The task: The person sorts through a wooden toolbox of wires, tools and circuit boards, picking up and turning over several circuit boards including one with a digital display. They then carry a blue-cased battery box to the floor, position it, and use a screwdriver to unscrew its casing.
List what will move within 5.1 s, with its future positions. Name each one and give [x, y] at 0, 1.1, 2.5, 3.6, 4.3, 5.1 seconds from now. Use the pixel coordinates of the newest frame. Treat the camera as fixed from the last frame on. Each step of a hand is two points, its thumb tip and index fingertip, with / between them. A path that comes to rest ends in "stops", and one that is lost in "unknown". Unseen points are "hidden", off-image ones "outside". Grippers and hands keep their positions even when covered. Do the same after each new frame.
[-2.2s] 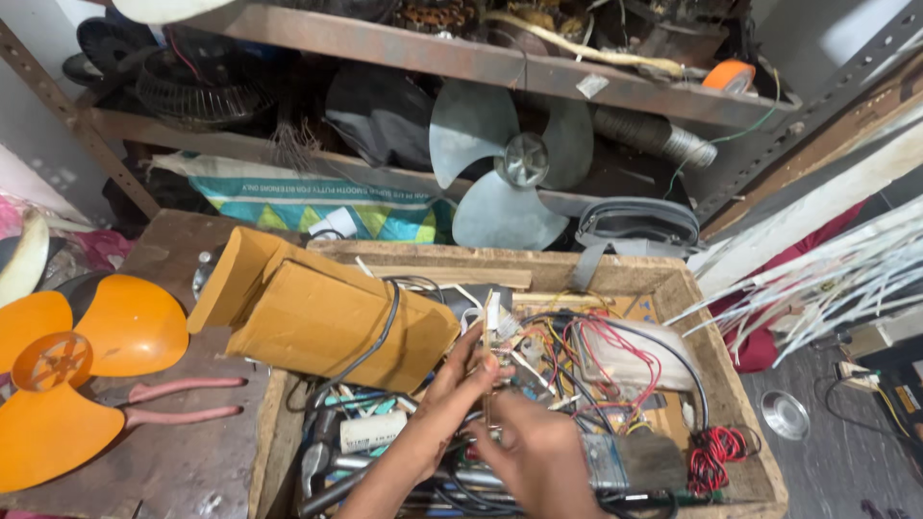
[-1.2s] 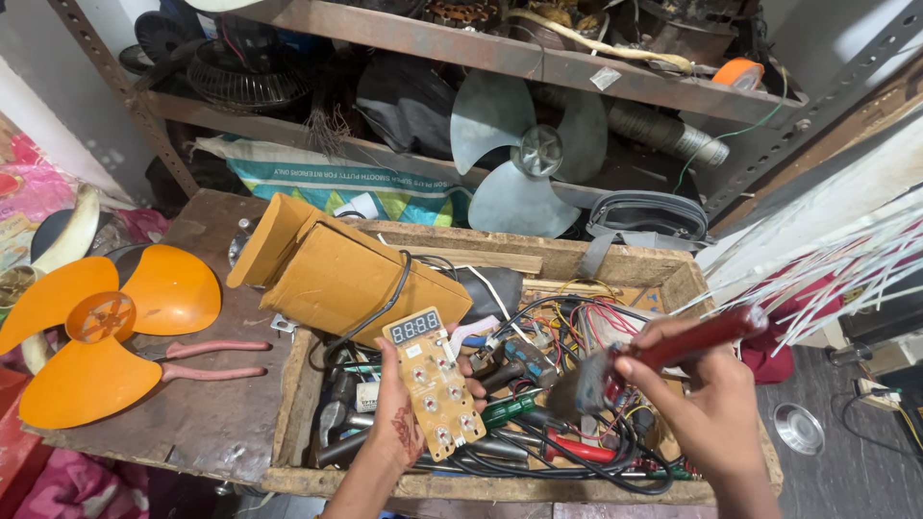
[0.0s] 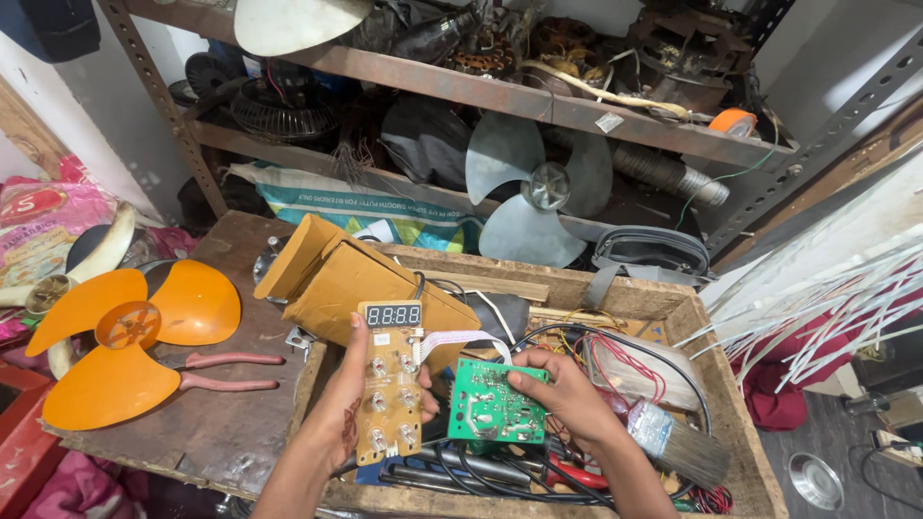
circuit board with digital display and ribbon cable: [389, 383] [391, 407] [421, 431] [436, 403] [409, 403] [456, 400]
tan and green circuit board with heatsink: [499, 402] [534, 443] [499, 420] [505, 381] [503, 392] [500, 370]
left hand: [353, 315]/[422, 361] [338, 332]/[419, 362] [377, 366]/[442, 385] [444, 379]/[462, 370] [406, 389]/[440, 338] [442, 388]/[464, 366]
right hand: [509, 378]/[508, 380] [552, 412]/[536, 383] [545, 423]/[507, 442] [537, 394]/[555, 338] [538, 391]/[536, 364] [536, 385]/[534, 352]

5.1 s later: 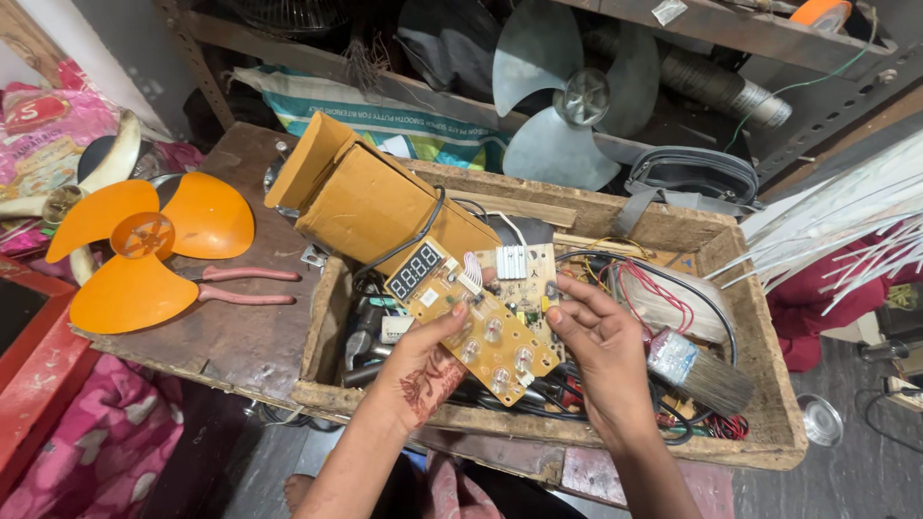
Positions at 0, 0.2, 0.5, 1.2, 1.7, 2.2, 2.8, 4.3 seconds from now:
circuit board with digital display and ribbon cable: [473, 323] [464, 326] [453, 333] [458, 358] [459, 354] [462, 339] [484, 303] [480, 301]
tan and green circuit board with heatsink: [519, 296] [518, 297] [516, 287] [527, 317] [531, 304] [527, 298] [538, 285] [527, 281]
left hand: [460, 311]/[482, 291] [452, 309]/[477, 283] [423, 321]/[457, 286] [433, 349]/[467, 318] [425, 342]/[466, 311] [437, 328]/[472, 304] [432, 252]/[501, 267] [397, 243]/[493, 263]
right hand: [556, 312]/[556, 279] [593, 306]/[585, 284] [561, 331]/[564, 318] [581, 338]/[586, 319] [545, 361]/[551, 342] [548, 353]/[562, 315] [498, 371]/[522, 320] [518, 378]/[528, 338]

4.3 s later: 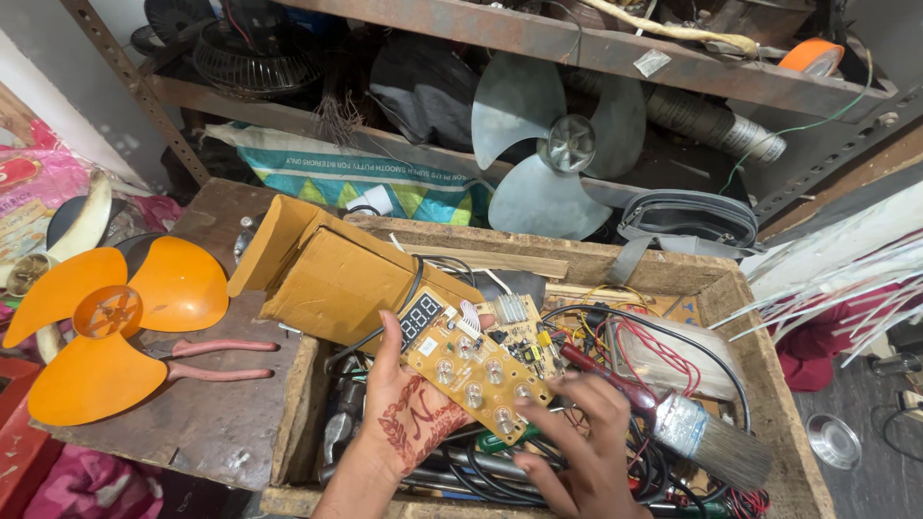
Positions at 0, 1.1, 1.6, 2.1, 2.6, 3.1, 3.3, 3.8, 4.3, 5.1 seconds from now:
circuit board with digital display and ribbon cable: [470, 366] [468, 408] [461, 411] [427, 402] [472, 452] [488, 448] [519, 408] [462, 419] [502, 424] [502, 424]
tan and green circuit board with heatsink: [519, 343] [524, 420] [527, 426] [500, 424] [523, 363] [521, 368] [528, 360] [701, 326] [554, 360] [538, 302]
left hand: [378, 309]/[483, 321] [453, 333]/[485, 365] [463, 334]/[475, 364] [436, 323]/[451, 346] [395, 345]/[479, 418] [500, 369]/[513, 386] [504, 364]/[519, 379] [440, 391]/[460, 387] [514, 384]/[500, 341] [485, 298]/[499, 283]
right hand: [515, 452]/[524, 408] [498, 392]/[512, 364] [500, 388]/[500, 401] [490, 450]/[503, 396] [532, 386]/[539, 352] [531, 380]/[537, 352] [540, 375]/[554, 356] [698, 342]/[722, 327] [577, 376]/[588, 352] [584, 307]/[578, 270]

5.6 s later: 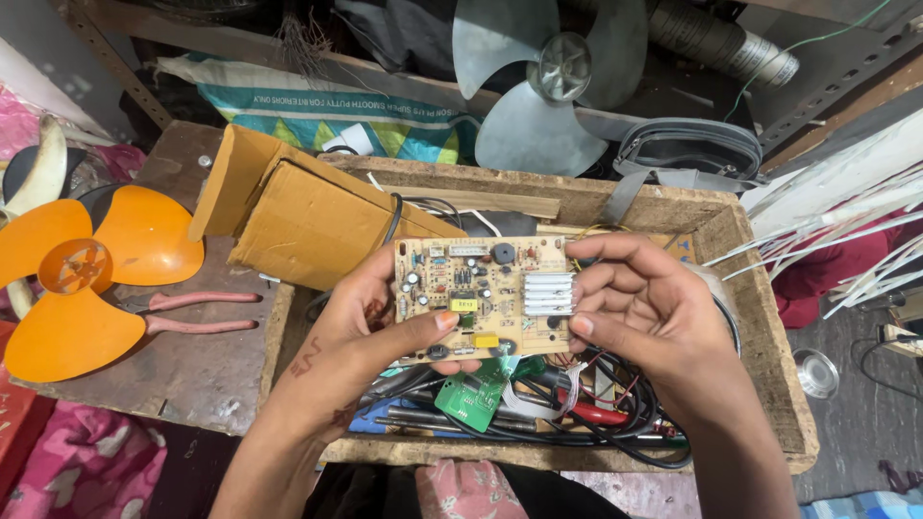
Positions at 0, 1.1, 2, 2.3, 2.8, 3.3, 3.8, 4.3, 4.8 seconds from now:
tan and green circuit board with heatsink: [485, 297] [484, 310] [484, 329] [481, 329] [476, 334] stops
left hand: [450, 319]/[458, 261] [437, 338]/[453, 282] [440, 355]/[461, 276] [447, 362]/[462, 279] [441, 362]/[456, 283] [438, 364]/[455, 278] [443, 361]/[463, 281] [441, 360]/[454, 282] [435, 340]/[458, 284]
right hand: [580, 321]/[574, 253] [566, 334]/[572, 280] [500, 355]/[501, 316] [519, 343]/[505, 323] [490, 333]/[499, 319] [505, 333]/[495, 302] [461, 358]/[459, 327] [529, 301]/[529, 249] [531, 311]/[527, 279]

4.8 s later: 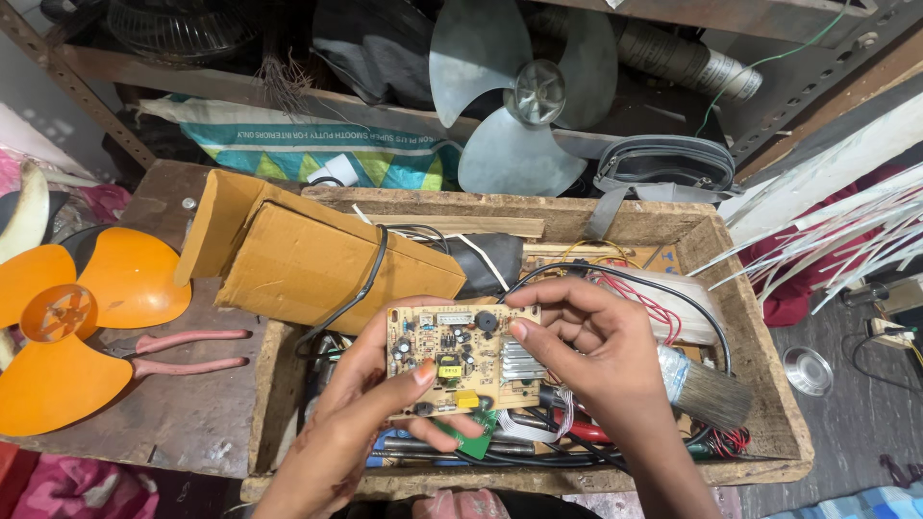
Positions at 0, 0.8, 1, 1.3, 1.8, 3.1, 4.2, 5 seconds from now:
tan and green circuit board with heatsink: [464, 359] [460, 345] [465, 349] [460, 348] [465, 344] [482, 340] [480, 348] [488, 392]
left hand: [427, 368]/[448, 309] [430, 356]/[438, 296] [437, 361]/[443, 302] [432, 358]/[439, 303] [439, 350]/[446, 301] [486, 387]/[452, 279] [457, 367]/[450, 281] [459, 370]/[481, 329]
right hand: [521, 332]/[516, 300] [514, 334]/[514, 300] [516, 338]/[511, 310] [509, 334]/[510, 307] [496, 343]/[498, 326] [529, 348]/[543, 277] [544, 309]/[527, 277] [531, 327]/[543, 330]

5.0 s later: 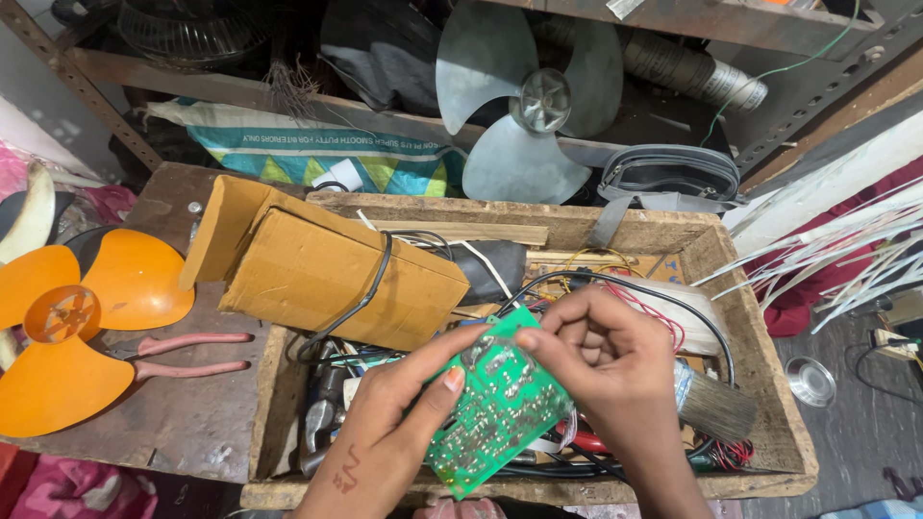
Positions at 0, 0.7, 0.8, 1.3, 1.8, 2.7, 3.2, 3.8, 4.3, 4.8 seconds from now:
circuit board with digital display and ribbon cable: [479, 430] [479, 430] [479, 430] [479, 430] [484, 395] [531, 378] [516, 364] [521, 298] [467, 361] [469, 373]
tan and green circuit board with heatsink: [490, 401] [496, 408] [504, 406] [511, 408] [418, 354] [421, 425] [460, 445] [432, 400] stops
left hand: [461, 378]/[484, 337] [477, 387]/[486, 352] [479, 390]/[486, 352] [485, 385]/[494, 353] [389, 338]/[393, 310] [424, 357]/[438, 349] [458, 389]/[461, 358] [416, 382]/[412, 327] [454, 375]/[462, 356] [451, 391]/[459, 376]
right hand: [534, 335]/[546, 339] [517, 356]/[551, 354] [517, 357]/[551, 356] [527, 359]/[550, 351] [491, 426]/[454, 385] [611, 380]/[511, 303] [603, 346]/[554, 288] [633, 292]/[624, 283] [519, 392]/[530, 344] [516, 392]/[496, 367]

